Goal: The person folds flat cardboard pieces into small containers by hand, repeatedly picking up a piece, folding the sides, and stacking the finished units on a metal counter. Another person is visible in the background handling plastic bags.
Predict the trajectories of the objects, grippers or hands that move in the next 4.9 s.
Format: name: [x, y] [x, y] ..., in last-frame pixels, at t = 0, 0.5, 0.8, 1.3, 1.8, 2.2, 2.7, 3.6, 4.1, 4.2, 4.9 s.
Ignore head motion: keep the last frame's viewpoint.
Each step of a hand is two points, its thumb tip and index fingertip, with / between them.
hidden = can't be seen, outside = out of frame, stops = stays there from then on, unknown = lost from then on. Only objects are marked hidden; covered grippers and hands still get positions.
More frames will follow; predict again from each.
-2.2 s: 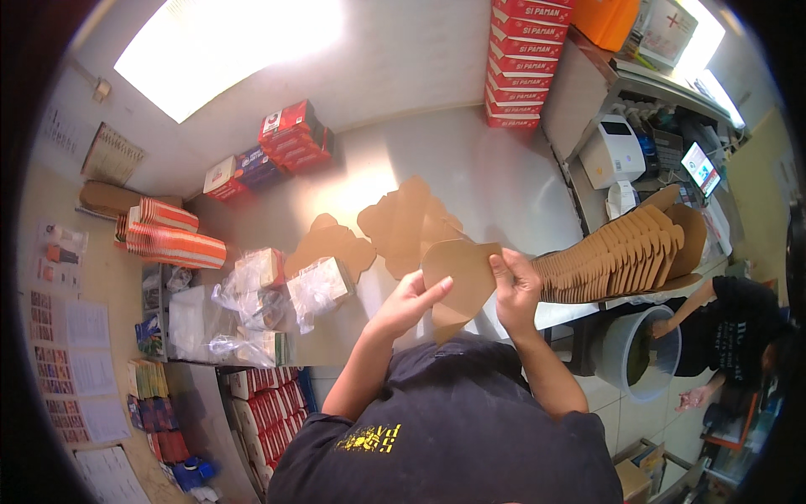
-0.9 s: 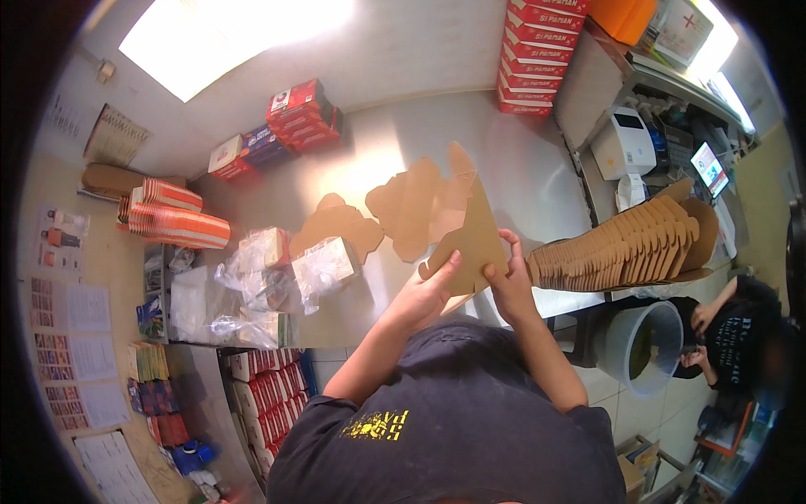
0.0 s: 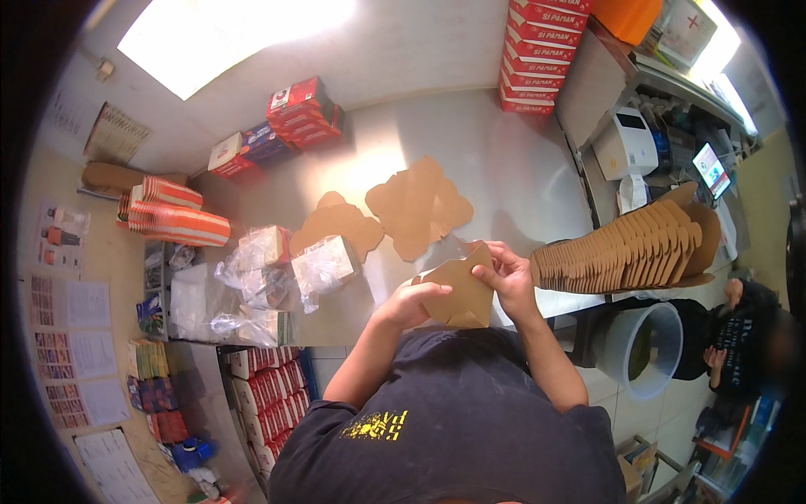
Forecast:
brown cardboard container: [458, 290] [451, 294] [456, 295] [449, 299] [453, 319] [459, 324] [447, 314] [469, 332] [467, 266] [469, 265] [472, 274]
left hand: [446, 287]/[464, 267] [439, 271]/[455, 269] [446, 277]/[463, 276] [441, 289]/[457, 285] [440, 303]/[460, 299] [449, 317]/[463, 302] [399, 296]/[456, 291] [450, 316]/[474, 301] [455, 268]/[464, 271] [463, 275]/[470, 273] [459, 280]/[474, 266]
right hand: [474, 268]/[473, 246] [472, 283]/[473, 265] [472, 284]/[479, 269] [477, 292]/[484, 286] [473, 308]/[478, 302] [474, 314]/[479, 304] [461, 359]/[470, 303] [482, 317]/[481, 296] [480, 300]/[484, 296] [484, 294]/[487, 293] [484, 294]/[494, 255]

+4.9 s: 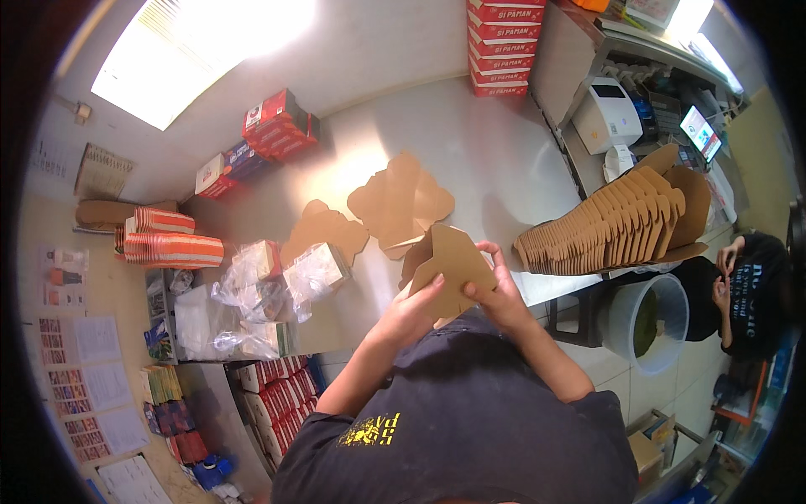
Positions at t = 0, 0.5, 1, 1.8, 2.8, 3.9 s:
brown cardboard container: [451, 267] [452, 288] [449, 308] [447, 322] [456, 328] [484, 250]
left hand: [436, 275]/[453, 259] [436, 282]/[452, 272] [438, 288]/[453, 285] [455, 320]/[459, 303] [458, 334]/[466, 310] [463, 293]/[448, 285]
right hand: [464, 287]/[473, 246] [471, 266]/[488, 259] [468, 282]/[472, 275] [465, 311]/[470, 296] [475, 316]/[480, 298] [517, 363]/[549, 278]

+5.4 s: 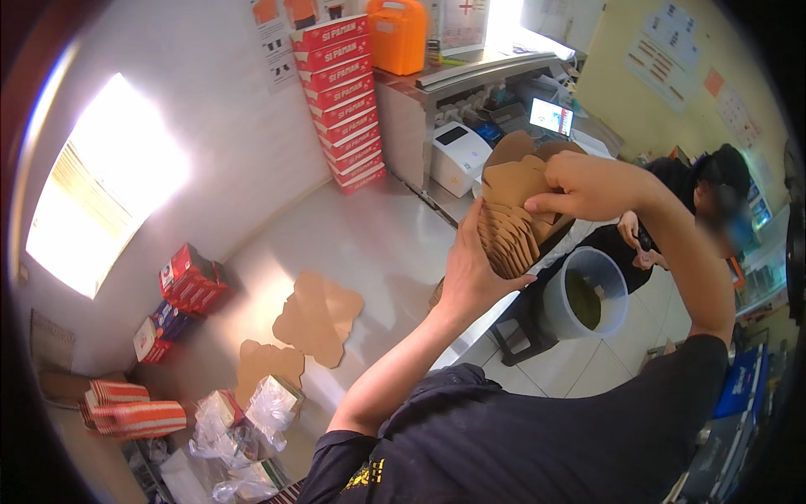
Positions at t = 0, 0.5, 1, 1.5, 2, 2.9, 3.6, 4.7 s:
brown cardboard container: [526, 179] [526, 172] [522, 166] [514, 175] [511, 179] [505, 195] [518, 206] [518, 206]
left hand: [530, 280]/[469, 196] [517, 272]/[456, 196] [520, 276]/[466, 195] [517, 272]/[469, 197] [521, 278]/[468, 194] [517, 284]/[457, 198] [357, 339]/[331, 322] [357, 392]/[341, 380]
right hand: [529, 204]/[561, 195] [533, 209]/[557, 206] [551, 199]/[574, 188] [530, 207]/[515, 204] [539, 240]/[508, 224] [511, 252]/[492, 237] [588, 238]/[582, 227] [469, 437]/[467, 430]

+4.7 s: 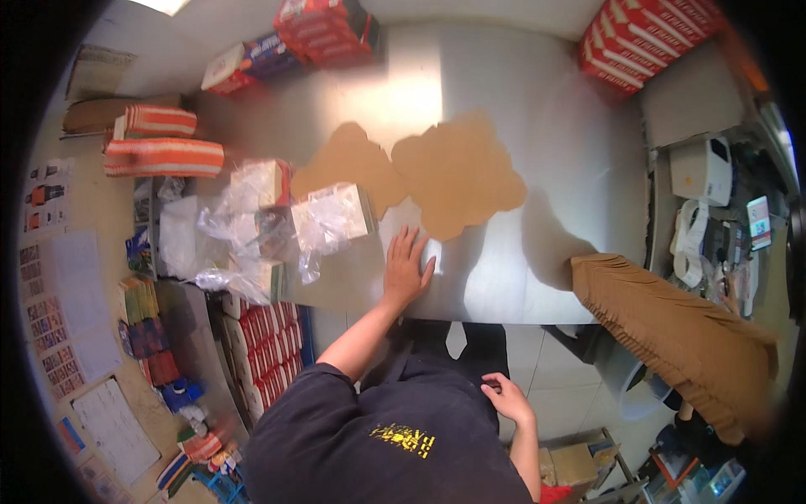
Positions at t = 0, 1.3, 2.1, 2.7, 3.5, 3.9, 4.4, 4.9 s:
brown die-cut cardboard piece: [458, 174] [458, 174] [458, 174] [458, 174] [455, 156] [468, 173] [480, 228] [471, 407]
plastic-wrapped pack of white cartons: [332, 215] [332, 215] [328, 220] [332, 270] [311, 241] [311, 241] [311, 241] hidden
left hand: [432, 263]/[429, 239] [421, 249]/[417, 234] [331, 232]/[340, 174] [330, 282]/[354, 242] [472, 205]/[468, 171] [468, 226]/[467, 194] [451, 254]/[447, 243] [487, 397]/[487, 392]
right hand: [483, 386]/[485, 376] [436, 320]/[438, 314] [466, 328]/[472, 322] [469, 328]/[476, 324] [468, 328]/[475, 322] [473, 342]/[480, 338] [466, 366]/[472, 363] [455, 391]/[489, 412]

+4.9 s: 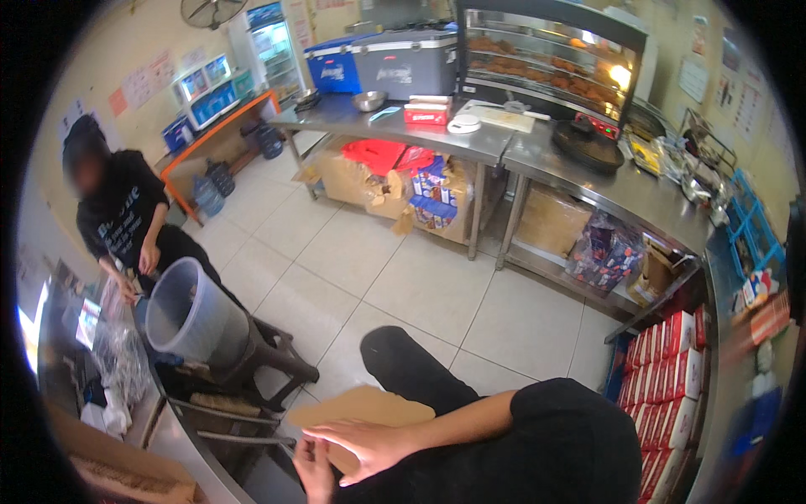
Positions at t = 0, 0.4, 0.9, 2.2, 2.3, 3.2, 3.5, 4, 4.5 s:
brown die-cut cardboard piece: [359, 416] [313, 416] [329, 442] [322, 447] [327, 452] [309, 436] [304, 441] [289, 433] [307, 438]
left hand: [318, 436]/[324, 434] [340, 458]/[328, 443] [322, 460]/[312, 455] [309, 440]/[307, 436] [308, 442]/[306, 437] [272, 444]/[263, 446] [321, 444]/[300, 433] [275, 445]/[272, 442] [320, 444]/[304, 431]
right hand: [345, 479]/[308, 432] [342, 458]/[306, 436] [337, 430]/[335, 424] [308, 430]/[306, 437] [311, 438]/[298, 435] [335, 427]/[340, 423] [319, 437]/[315, 429] [327, 444]/[320, 422] [322, 437]/[322, 430]

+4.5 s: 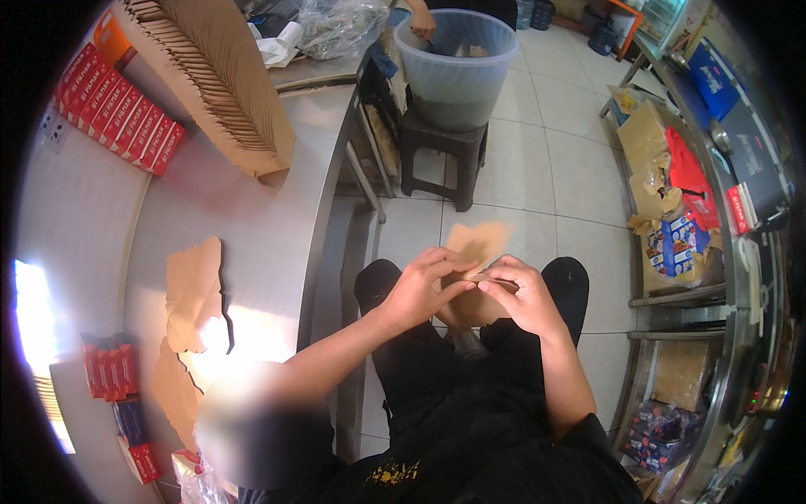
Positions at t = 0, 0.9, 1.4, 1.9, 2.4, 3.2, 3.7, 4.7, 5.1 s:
brown die-cut cardboard piece: [476, 273] [471, 304] [454, 250] [477, 259] [456, 283] [459, 289] [461, 288] [463, 282] [467, 267]
left hand: [468, 285]/[472, 260] [465, 280]/[466, 265] [419, 228]/[403, 206] [465, 291]/[454, 241] [451, 260]/[462, 261] [453, 258]/[466, 259] [451, 255]/[469, 262] [435, 254]/[457, 255] [438, 251]/[459, 254]
right hand: [481, 285]/[484, 278] [479, 279]/[492, 270] [488, 285]/[493, 282] [507, 257]/[518, 236] [480, 264]/[487, 260] [475, 263]/[490, 253] [477, 263]/[487, 261] [468, 308]/[479, 283] [469, 297]/[479, 292]

